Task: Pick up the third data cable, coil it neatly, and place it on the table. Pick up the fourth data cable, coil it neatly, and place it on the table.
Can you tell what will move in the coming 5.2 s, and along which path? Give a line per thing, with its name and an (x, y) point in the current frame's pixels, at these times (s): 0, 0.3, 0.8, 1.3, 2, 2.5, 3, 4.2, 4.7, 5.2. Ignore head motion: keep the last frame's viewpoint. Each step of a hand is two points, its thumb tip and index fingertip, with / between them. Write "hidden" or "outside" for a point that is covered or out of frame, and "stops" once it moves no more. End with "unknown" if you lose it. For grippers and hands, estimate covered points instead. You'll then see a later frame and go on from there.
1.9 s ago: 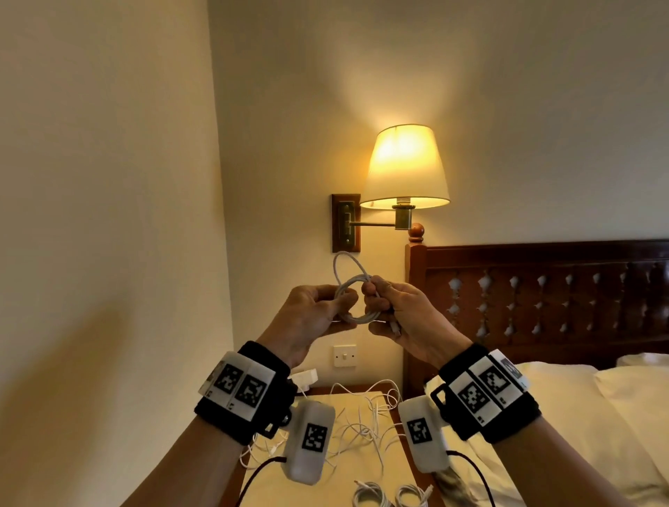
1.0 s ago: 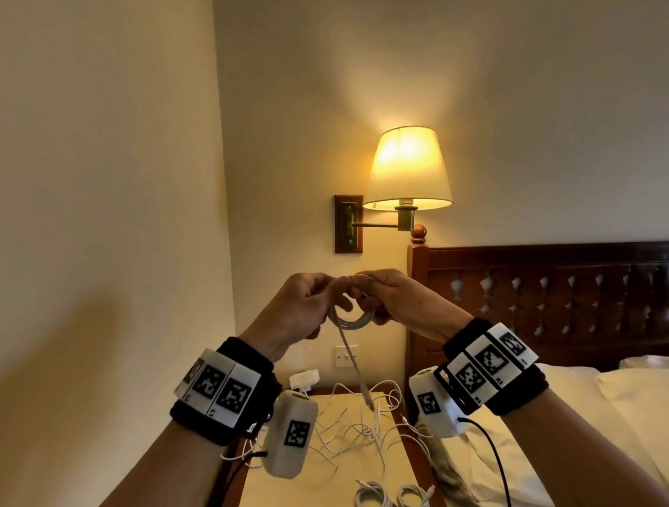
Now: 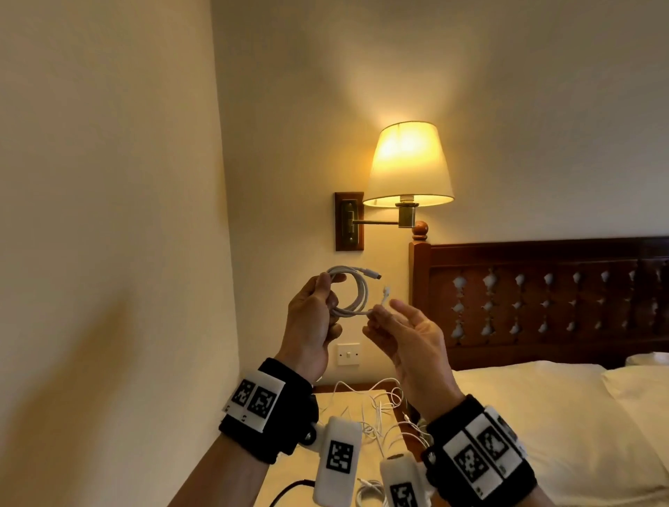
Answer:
white data cable: (348, 292) (342, 293) (346, 298) (348, 302) (346, 323) (356, 357) hidden (332, 505) stops
left hand: (324, 277)/(348, 279) (320, 280)/(342, 281) (325, 284)/(347, 287) (329, 282)/(347, 289) (330, 299)/(348, 313) (349, 355)/(352, 360) unknown
right hand: (381, 309)/(382, 294) (367, 315)/(358, 308) (361, 306)/(352, 293) (344, 291)/(338, 278) (357, 310)/(352, 297) (369, 357)/(370, 353) unknown

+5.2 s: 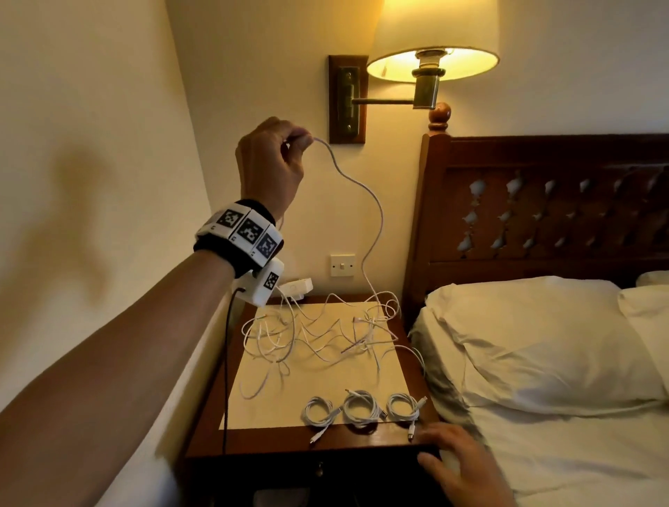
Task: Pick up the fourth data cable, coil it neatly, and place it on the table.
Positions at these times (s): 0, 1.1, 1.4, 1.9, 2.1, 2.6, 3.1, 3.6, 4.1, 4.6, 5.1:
long white data cable: hidden (279, 286) (297, 362) (332, 387) (307, 369) (302, 386) (286, 360) (292, 355) (293, 388) (253, 276) (356, 229)

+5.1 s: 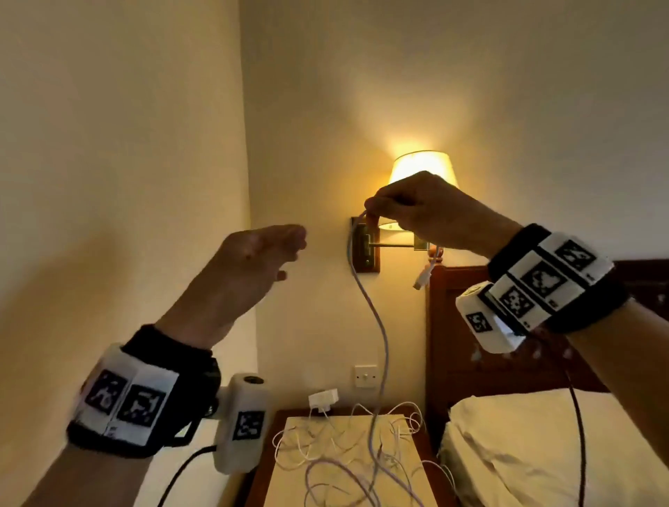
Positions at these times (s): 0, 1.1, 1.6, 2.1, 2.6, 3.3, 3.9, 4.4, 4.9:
long white data cable: (383, 340) (349, 410) (364, 405) (347, 325) (334, 291) (331, 294) (337, 328) (333, 313) (326, 326)
left hand: (317, 231)/(311, 229) (372, 292)/(382, 316) (368, 283)/(378, 310) (257, 259)/(268, 265) (316, 265)/(307, 255) (337, 290)/(344, 299) (339, 294)/(320, 286) (310, 299)/(314, 313) (280, 259)/(277, 247)
right hand: (367, 198)/(366, 224) (365, 259)/(357, 257) (373, 259)/(360, 274) (373, 323)/(370, 347) (351, 278)/(352, 300) (334, 274)/(336, 301) (336, 286)/(340, 311) (348, 308)/(357, 335) (377, 286)/(380, 315)

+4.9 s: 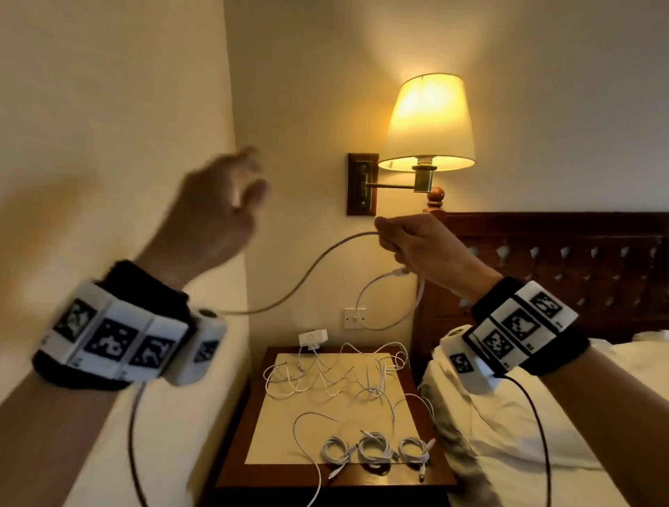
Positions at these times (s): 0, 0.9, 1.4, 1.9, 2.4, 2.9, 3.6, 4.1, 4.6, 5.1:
long white data cable: (319, 261) (329, 247) (338, 259) (368, 256) (359, 269) (383, 268) (363, 281) (393, 255) (375, 280) (366, 278)
left hand: (265, 180)/(263, 168) (298, 238)/(304, 257) (292, 307)/(300, 321) (352, 241)/(343, 272) (346, 234)/(339, 260) (369, 344)/(351, 376) (356, 243)/(355, 265) (323, 315)/(322, 340) (374, 255)/(367, 277) (350, 248)/(337, 275)
right hand: (378, 219)/(380, 251) (366, 245)/(364, 272) (420, 228)/(409, 232) (375, 248)/(356, 268) (374, 245)/(366, 257) (395, 229)/(381, 241) (368, 256)/(351, 276) (415, 228)/(409, 229) (368, 251)/(349, 269) (379, 247)/(372, 254)

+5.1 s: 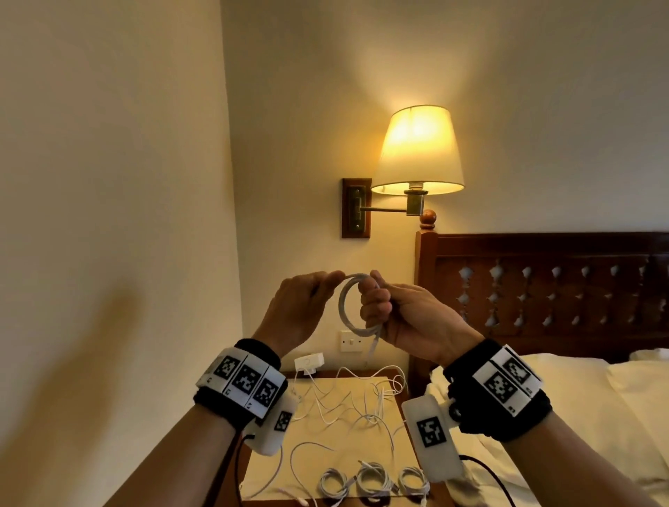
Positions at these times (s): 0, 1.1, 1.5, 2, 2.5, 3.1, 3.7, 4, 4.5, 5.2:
long white data cable: (360, 305) (359, 300) (399, 269) (382, 307) (364, 309) (357, 304) (356, 308) (351, 300) (354, 301) (353, 310)
left hand: (344, 276)/(332, 302) (354, 269)/(338, 282) (308, 317)/(307, 339) (382, 293)/(375, 296) (360, 277)/(363, 292) (345, 269)/(358, 294) (343, 280)/(353, 297) (337, 264)/(356, 283) (337, 269)/(350, 298) (335, 277)/(349, 301)
right hand: (372, 275)/(365, 282) (369, 266)/(352, 283) (421, 238)/(413, 243) (367, 270)/(353, 296) (368, 271)/(359, 291) (363, 270)/(347, 289) (373, 279)/(372, 285) (349, 302)/(358, 300) (356, 294)/(370, 273) (375, 302)/(356, 315)

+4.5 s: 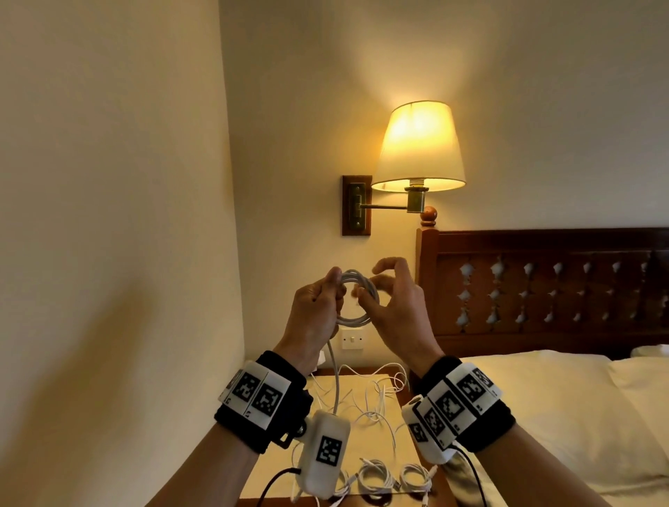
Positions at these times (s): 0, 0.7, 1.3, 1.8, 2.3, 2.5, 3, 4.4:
long white data cable: (354, 299) (353, 308) (382, 286) (370, 296) (359, 310) (366, 303) (359, 293) (369, 281)
left hand: (337, 267)/(351, 295) (335, 274)/(349, 298) (300, 309)/(306, 319) (362, 311)/(359, 330) (345, 271)/(341, 285) (327, 281)/(332, 292) (313, 277)/(316, 278) (322, 261)/(341, 280)
right hand: (356, 292)/(370, 270) (376, 300)/(356, 312) (416, 272)/(406, 282) (379, 277)/(369, 297) (374, 278)/(366, 305) (389, 271)/(382, 294) (388, 269)/(381, 287) (382, 244)/(376, 269)

